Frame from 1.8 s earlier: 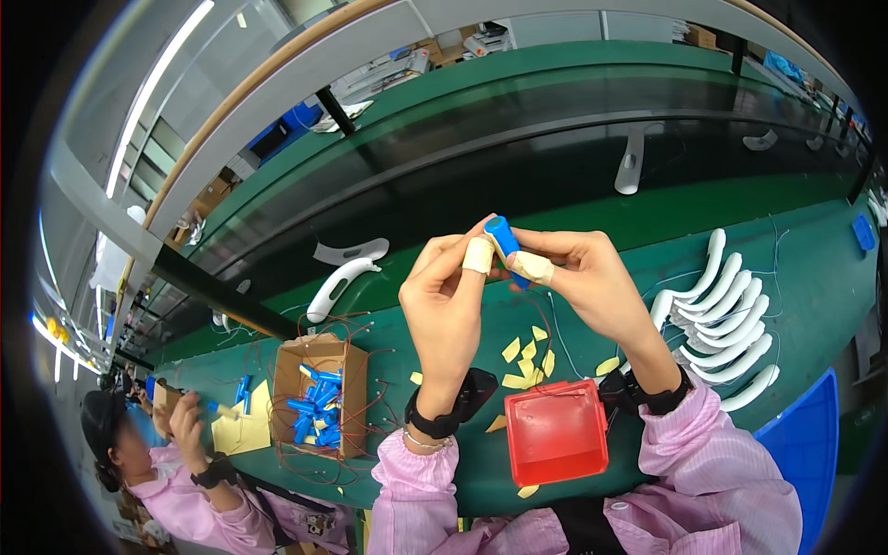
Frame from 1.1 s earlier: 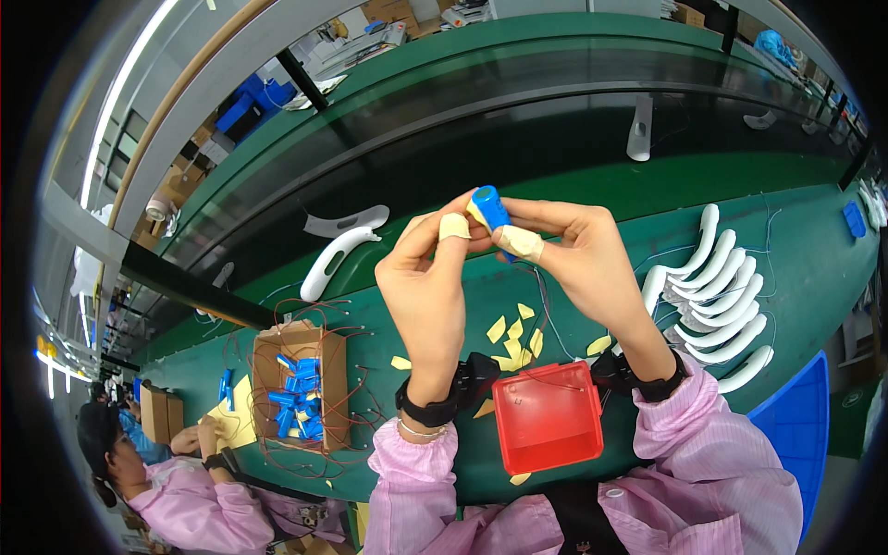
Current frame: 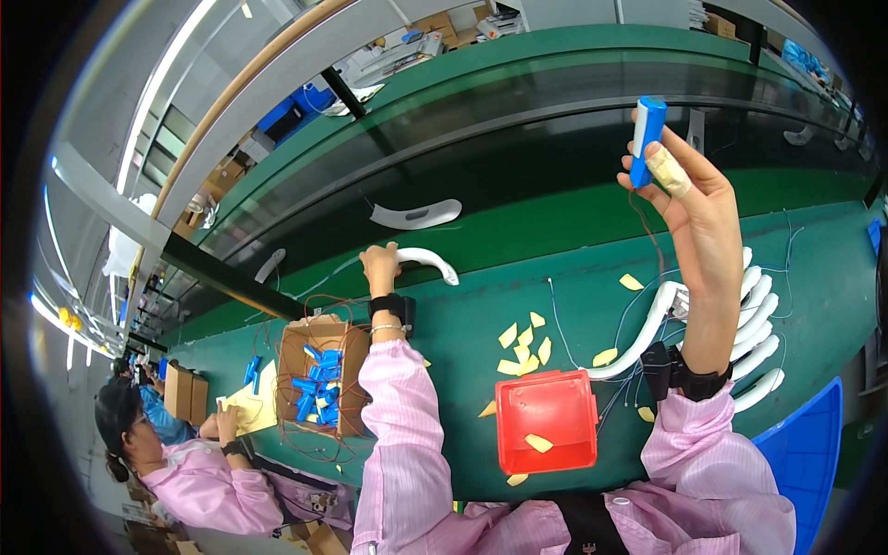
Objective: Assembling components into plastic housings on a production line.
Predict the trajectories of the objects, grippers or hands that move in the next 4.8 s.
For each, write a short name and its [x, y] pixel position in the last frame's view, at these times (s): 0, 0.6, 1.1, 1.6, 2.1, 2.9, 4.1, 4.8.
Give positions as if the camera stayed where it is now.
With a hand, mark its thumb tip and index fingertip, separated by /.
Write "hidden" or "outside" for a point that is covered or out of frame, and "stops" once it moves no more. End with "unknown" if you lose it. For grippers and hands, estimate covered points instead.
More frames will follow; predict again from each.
blue battery with red wire: [645, 142] [489, 259] [492, 262] [502, 277] [470, 290] [418, 371] hidden hidden
curved white plastic housing: [420, 258] [470, 243] [477, 243] [496, 257] [464, 272] [401, 373] stops
curved white plastic housing: [416, 215] [416, 215] [416, 215] [416, 215] [416, 215] [416, 215] [559, 199] [549, 350]
left hand: [390, 240]/[387, 252] [456, 252]/[403, 201] [455, 261]/[432, 194] [496, 255]/[444, 195] [450, 269]/[408, 226] [301, 333]/[301, 336] [348, 357]/[350, 344] [404, 286]/[400, 252]
right hand: [655, 154]/[643, 123] [512, 279]/[495, 246] [530, 281]/[510, 252] [524, 280]/[518, 240] [495, 291]/[490, 250] [544, 240]/[529, 228] [552, 199]/[560, 177] [544, 273]/[529, 260]

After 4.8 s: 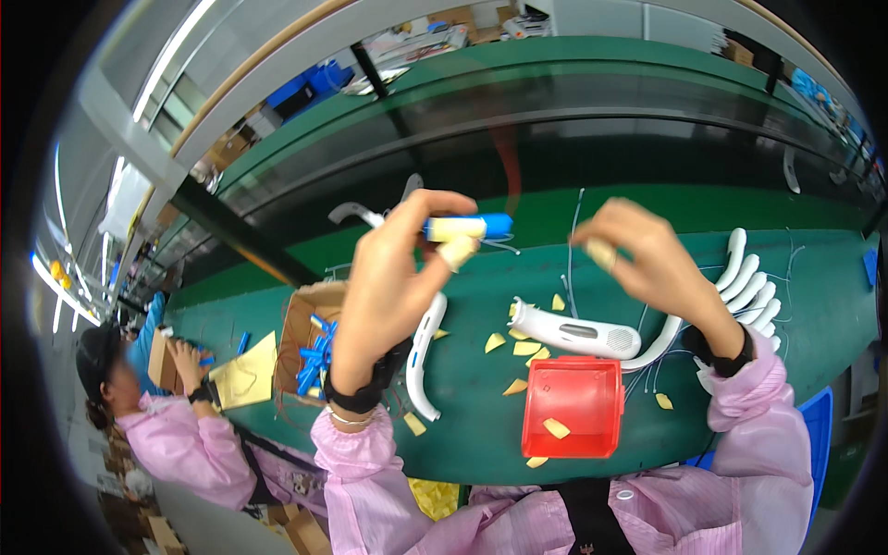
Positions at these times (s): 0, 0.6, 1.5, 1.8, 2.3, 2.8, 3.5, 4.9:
blue battery with red wire: [468, 226] [526, 228] [549, 205] [552, 207] [562, 200] [627, 165] [799, 166] [576, 179]
curved white plastic housing: [412, 187] [412, 187] [412, 187] [412, 187] [412, 187] [412, 187] [548, 181] [593, 138]
left hand: [464, 244]/[466, 208] [509, 230]/[522, 204] [529, 212]/[533, 196] [532, 211]/[538, 204] [547, 197]/[533, 169] [517, 218]/[518, 197] [546, 176]/[531, 169] [532, 167]/[567, 145]
right hand: [595, 249]/[583, 235] [690, 222]/[687, 214] [565, 234]/[552, 202] [567, 236]/[556, 206] [570, 225]/[566, 190] [633, 188]/[627, 149] [810, 186]/[800, 154] [592, 217]/[589, 170]

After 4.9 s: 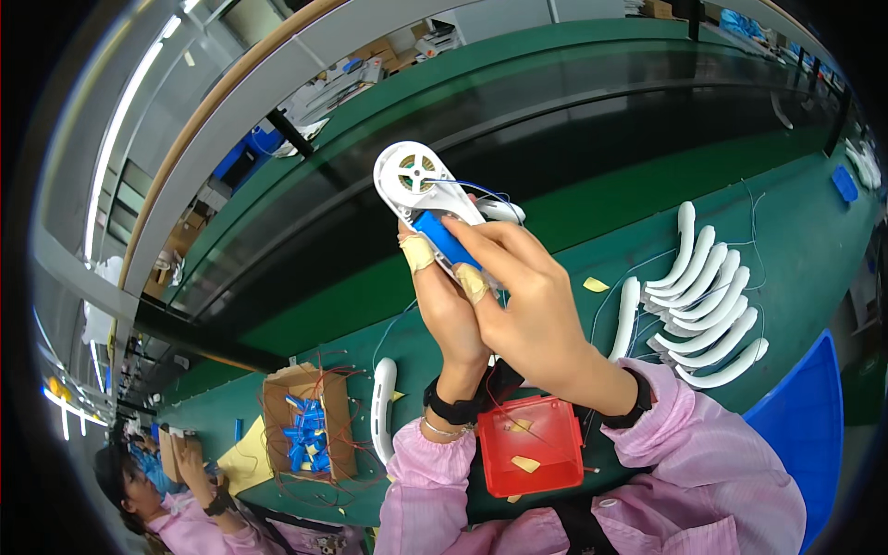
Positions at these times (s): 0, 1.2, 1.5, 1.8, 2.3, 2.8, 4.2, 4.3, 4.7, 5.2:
blue battery with red wire: [445, 240] [416, 247] [401, 234] [332, 237] hidden hidden hidden hidden hidden hidden
blue battery with red wire: hidden hidden hidden hidden hidden hidden hidden hidden [219, 365] [418, 329]
curved white plastic housing: [430, 205] [417, 211] [414, 206] [358, 233] [421, 197] stops
curved white plastic housing: [501, 211] [501, 211] [501, 211] [501, 211] [501, 211] [525, 250] [485, 359] stops
left hand: [398, 242]/[438, 196] [378, 248]/[411, 214] [400, 240]/[416, 210] [314, 223]/[325, 209] [547, 184]/[538, 154] [463, 279]/[462, 249] [318, 403]/[316, 390] [324, 412]/[318, 395] [221, 371]/[215, 346] [401, 351]/[406, 289]
right hand: [474, 276]/[458, 224] [457, 282]/[433, 238] [449, 298]/[429, 264] [544, 186]/[522, 148] [785, 162]/[776, 128] [751, 145]/[736, 113] [677, 150]/[657, 116] [680, 155]/[659, 118] [630, 162]/[608, 120] [443, 343]/[407, 271]

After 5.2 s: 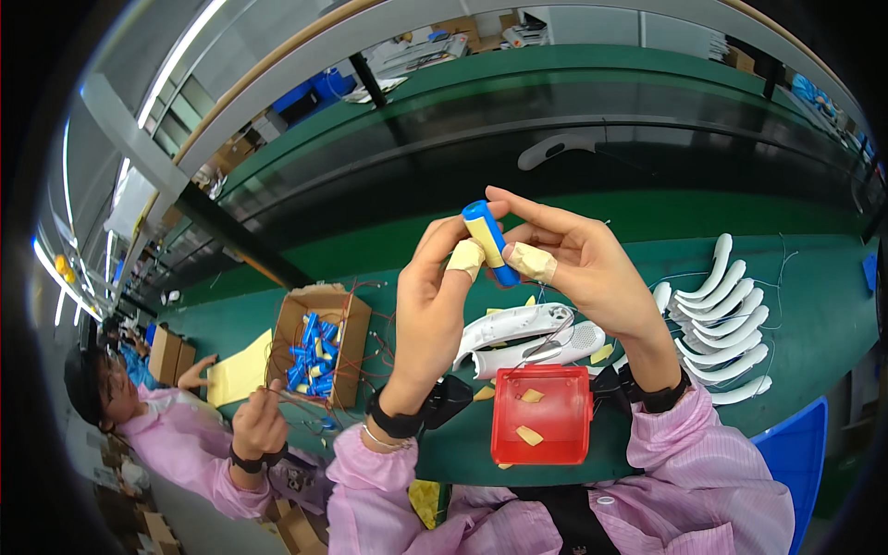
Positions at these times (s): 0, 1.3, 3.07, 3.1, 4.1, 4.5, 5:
blue battery with red wire: [490, 243] [493, 224] [482, 211] [481, 211] [661, 156] stops
curved white plastic housing: [419, 342] [419, 342] [419, 342] [419, 342] [420, 336] [453, 287] [451, 188]
curved white plastic housing: [513, 323] [513, 323] [484, 179] [483, 180] [661, 157] stops
left hand: [468, 259]/[487, 208] [455, 228]/[457, 197] [467, 231]/[492, 194] [472, 230]/[494, 195] [416, 340]/[386, 344] [433, 334]/[420, 309] [440, 202]/[434, 174]
right hand: [514, 255]/[493, 193] [503, 237]/[489, 206] [512, 252]/[502, 211] [514, 253]/[501, 213] [684, 157]/[672, 128] [680, 165]/[668, 136] [686, 165]/[676, 133]

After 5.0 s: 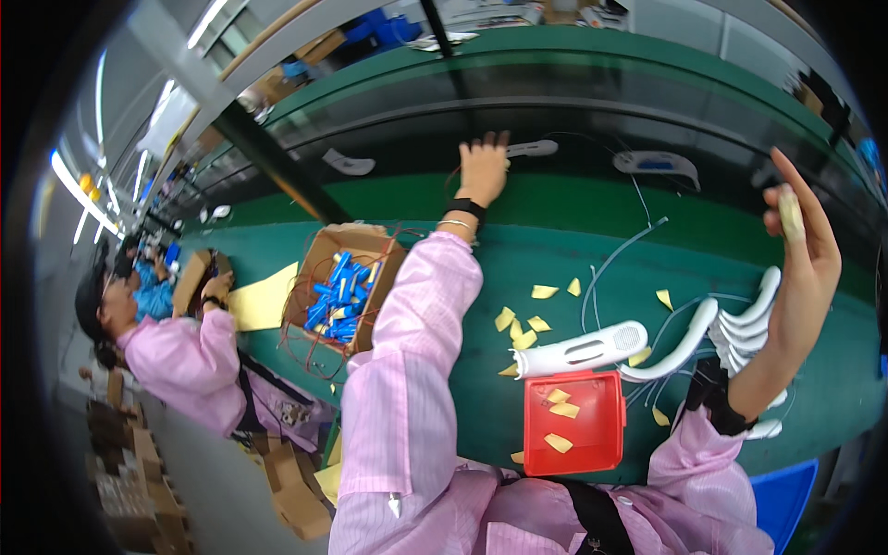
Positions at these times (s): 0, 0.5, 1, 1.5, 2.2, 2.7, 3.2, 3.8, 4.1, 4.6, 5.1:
blue battery with red wire: hidden hidden hidden [602, 191] [674, 160] [645, 153] [632, 159] [564, 155] [565, 167] [605, 177] [754, 148]
curved white plastic housing: [524, 150] [653, 153] stops
left hand: [505, 162]/[503, 132] [383, 262]/[372, 244] [287, 220]/[293, 209] [469, 78]/[485, 68] [609, 215]/[617, 178] [586, 178]/[589, 160] [594, 187]/[596, 163] [589, 175]/[566, 132] [591, 172]/[565, 143] [571, 183]/[552, 163] [539, 291]/[565, 274]
right hand: [784, 196]/[778, 161] [771, 193]/[766, 158] [754, 188]/[747, 153] [574, 220]/[567, 173] [643, 197]/[630, 158] [626, 191]/[611, 158] [613, 203]/[612, 157] [608, 201]/[611, 150] [620, 207]/[621, 156] [611, 207]/[600, 170] [736, 170]/[736, 136]

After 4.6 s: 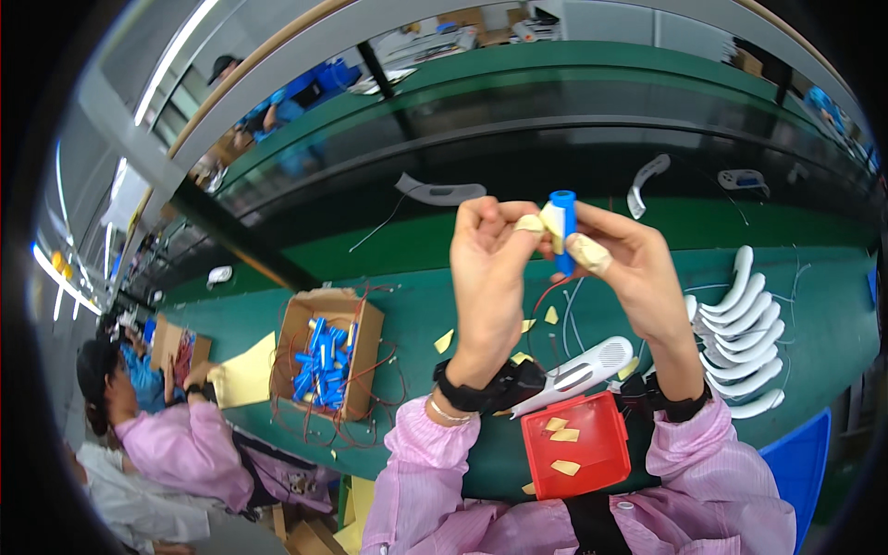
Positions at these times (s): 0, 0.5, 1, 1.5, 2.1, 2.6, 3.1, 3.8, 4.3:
blue battery with red wire: [563, 232] [713, 163] [793, 173] [716, 159] [581, 192] [543, 197] [537, 204] [529, 213] hidden
blue battery with red wire: hidden hidden hidden hidden hidden hidden hidden [314, 296] [577, 213]
curved white plastic housing: [440, 191] [440, 191] [479, 185] [533, 187] [520, 179] [500, 207] [531, 195] stops
left hand: [528, 226]/[506, 209] [515, 338]/[537, 316] [500, 199]/[488, 165] [491, 149]/[548, 150] [492, 183]/[562, 160] [511, 174]/[524, 174] [485, 208]/[500, 196] [324, 294]/[310, 287] [569, 205]/[540, 169]
right hand: [573, 243]/[556, 204] [693, 177]/[688, 140] [768, 191]/[766, 158] [651, 206]/[649, 161] [569, 247]/[563, 203] [661, 202]/[645, 171] [750, 181]/[742, 154] [699, 198]/[682, 164] [600, 264]/[587, 225]

